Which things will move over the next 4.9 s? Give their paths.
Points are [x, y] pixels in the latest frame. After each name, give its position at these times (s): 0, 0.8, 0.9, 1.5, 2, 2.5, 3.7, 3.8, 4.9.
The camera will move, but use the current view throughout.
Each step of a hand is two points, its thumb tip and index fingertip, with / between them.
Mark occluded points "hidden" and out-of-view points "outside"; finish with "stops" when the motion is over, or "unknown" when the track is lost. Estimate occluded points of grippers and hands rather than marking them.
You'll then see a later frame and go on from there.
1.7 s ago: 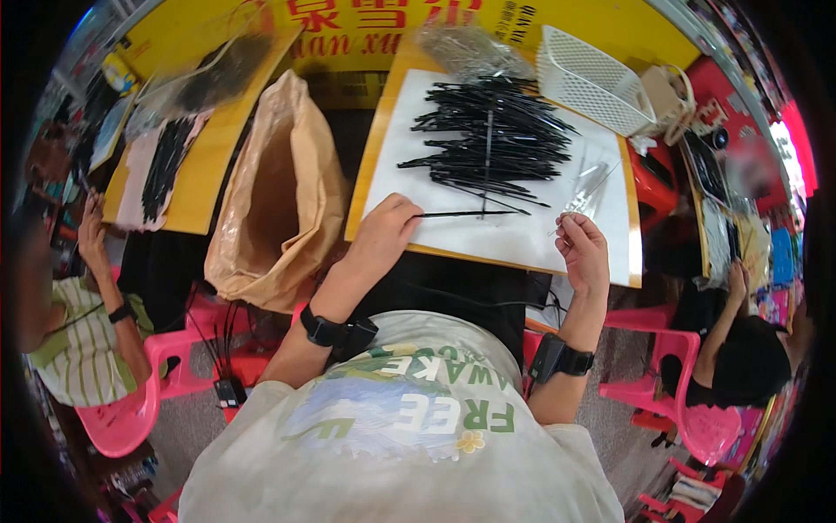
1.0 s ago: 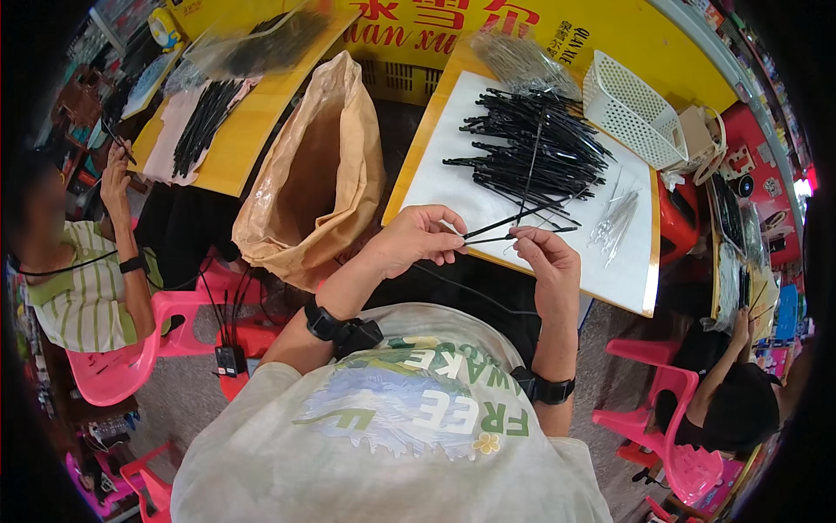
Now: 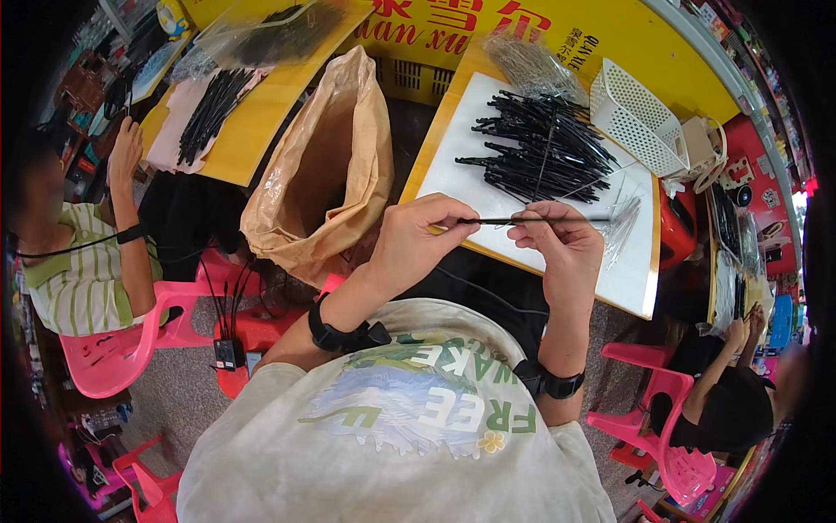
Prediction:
black hinged umbrella rib: [512, 221] [504, 258] [504, 259] [504, 256] [520, 214] [540, 245] [554, 218] [554, 218] [570, 209]
thin silver wire: [581, 187] [577, 194] [577, 194] [576, 199] [598, 192] hidden hidden hidden hidden
left hand: [466, 228]/[471, 215] [479, 253]/[489, 246] [479, 256]/[490, 248] [479, 256]/[487, 245] [484, 240]/[490, 235] [483, 253]/[496, 248] [503, 230]/[501, 227] [503, 230]/[499, 226] [524, 223]/[520, 230]
right hand: [529, 213]/[526, 207] [529, 225]/[525, 220] [529, 225]/[525, 220] [531, 225]/[527, 220] [543, 220]/[538, 214] [524, 242]/[523, 235] [537, 232]/[535, 220] [537, 232]/[535, 220] [550, 219]/[543, 205]

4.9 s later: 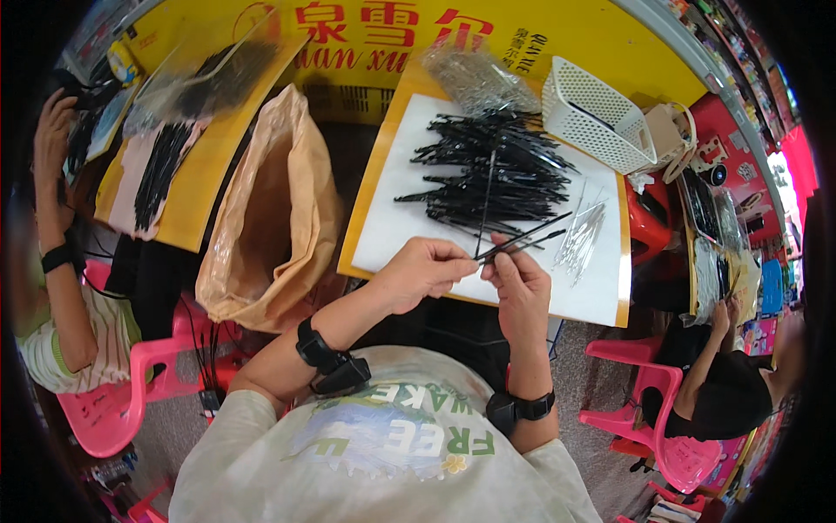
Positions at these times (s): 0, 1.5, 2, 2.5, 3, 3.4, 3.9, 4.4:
black hinged umbrella rib: hidden [467, 236] [415, 244] [413, 247] [412, 255] [431, 249] [422, 251] [433, 254]
thin silver wire: hidden hidden hidden hidden hidden [607, 240] [602, 236] [545, 238]
left hand: [470, 263]/[467, 269] [454, 184]/[454, 175] [393, 279]/[396, 257] [369, 269]/[374, 260] [375, 279]/[373, 270] [403, 279]/[400, 274] [397, 281]/[395, 274] [396, 283]/[393, 273]
right hand: [498, 255]/[489, 240] [628, 247]/[628, 242] [589, 266]/[590, 267] [585, 256]/[590, 267] [585, 260]/[588, 266] [592, 259]/[589, 256] [587, 257]/[585, 259] [525, 253]/[525, 249]

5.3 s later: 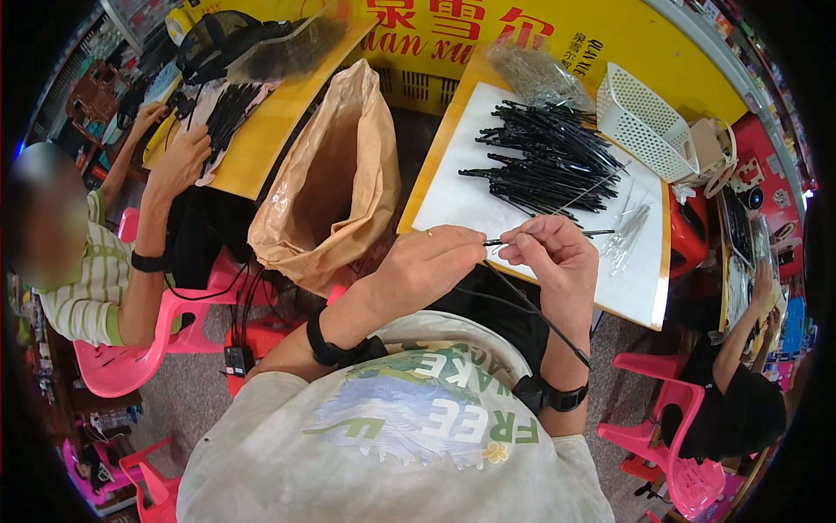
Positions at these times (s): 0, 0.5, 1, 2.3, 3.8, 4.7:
black hinged umbrella rib: [499, 259] [499, 271] [494, 276] [540, 208] [540, 227] [547, 202]
left hand: [470, 256]/[476, 248] [473, 270]/[478, 260] [471, 273]/[479, 262] [485, 262]/[490, 254] [490, 246]/[486, 254] [507, 217]/[509, 238]
right hand: [522, 234]/[519, 228] [528, 229]/[526, 223] [519, 233]/[518, 226] [536, 229]/[534, 225] [525, 244]/[522, 236] [527, 218]/[522, 199]

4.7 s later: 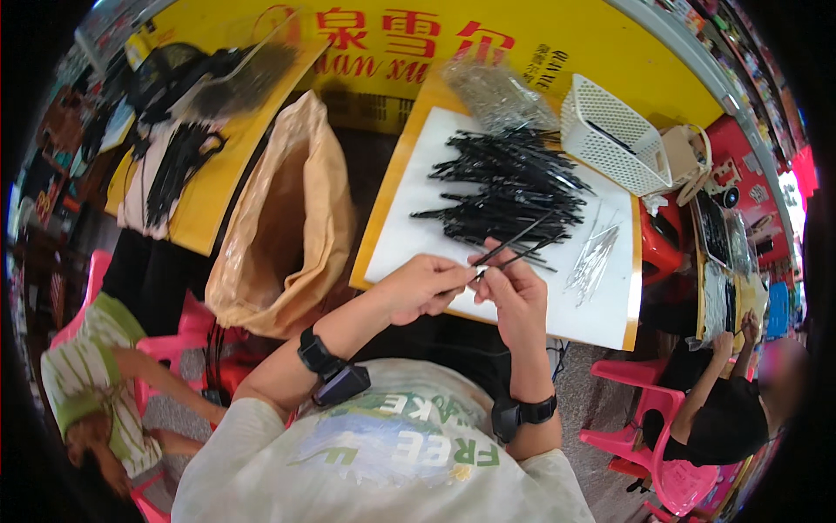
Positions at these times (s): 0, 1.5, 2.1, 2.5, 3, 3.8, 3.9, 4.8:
black hinged umbrella rib: hidden hidden hidden hidden [518, 272] [511, 258] [509, 257] [507, 267]
thin silver wire: hidden hidden hidden hidden hidden [617, 296] [623, 288] [558, 196]
left hand: [467, 266]/[470, 287] [514, 155]/[508, 148] [489, 154]/[491, 154] [479, 202]/[477, 197] [492, 281]/[496, 275] [467, 264]/[479, 256] [467, 263]/[473, 253] [474, 257]/[483, 249]
right hand: [488, 268]/[483, 245] [647, 283]/[647, 275] [604, 295]/[602, 291] [589, 288]/[591, 293] [610, 335]/[606, 338] [597, 305]/[595, 302] [600, 296]/[597, 294] [515, 235]/[512, 232]

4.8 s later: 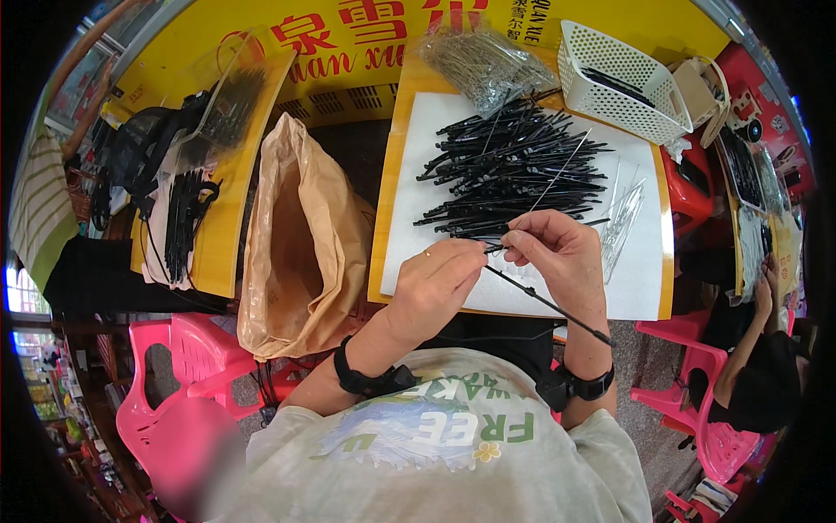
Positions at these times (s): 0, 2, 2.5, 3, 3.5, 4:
black hinged umbrella rib: [509, 268] [509, 280] [542, 216] [522, 234] [511, 227] [516, 223]
thin silver wire: [555, 178] [558, 189] [581, 198] hidden hidden hidden
left hand: [474, 261]/[480, 255] [480, 270]/[488, 266] [491, 265]/[496, 256] [475, 292]/[483, 276] [478, 282]/[475, 270] [484, 279]/[476, 270]
right hand: [513, 232]/[510, 228] [516, 244]/[514, 240] [530, 235]/[529, 229] [512, 255]/[510, 253] [521, 251]/[521, 223] [504, 240]/[504, 233]

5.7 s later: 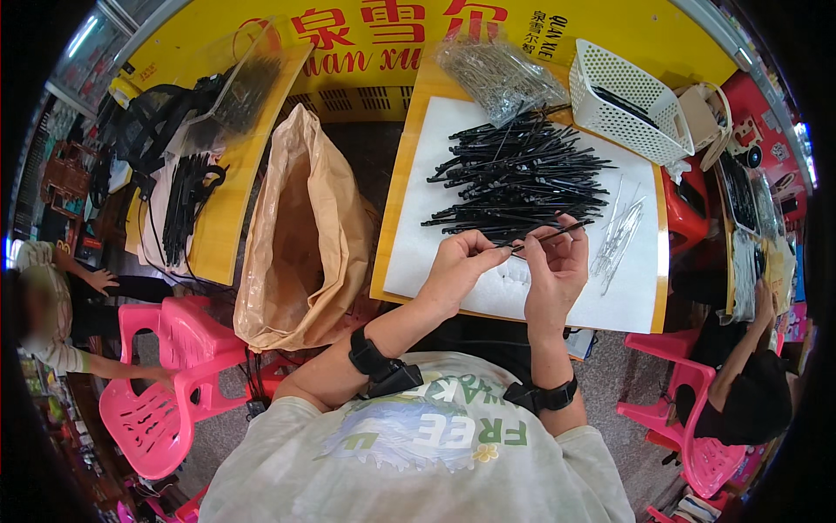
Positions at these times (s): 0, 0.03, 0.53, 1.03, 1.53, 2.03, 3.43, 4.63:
black hinged umbrella rib: [542, 237] [542, 237] [541, 216] [658, 93] hidden hidden hidden hidden
left hand: [505, 248]/[495, 255] [505, 248]/[495, 255] [510, 237]/[499, 247] [482, 248]/[477, 249] [470, 265]/[467, 264] [484, 198]/[486, 185] [436, 271]/[439, 261] [456, 279]/[456, 269]
right hand: [528, 237]/[552, 215] [529, 236]/[552, 215] [518, 238]/[523, 212] [663, 118]/[666, 109] [646, 111]/[643, 108] [657, 226]/[657, 213] [626, 257]/[625, 262] [593, 269]/[590, 260]

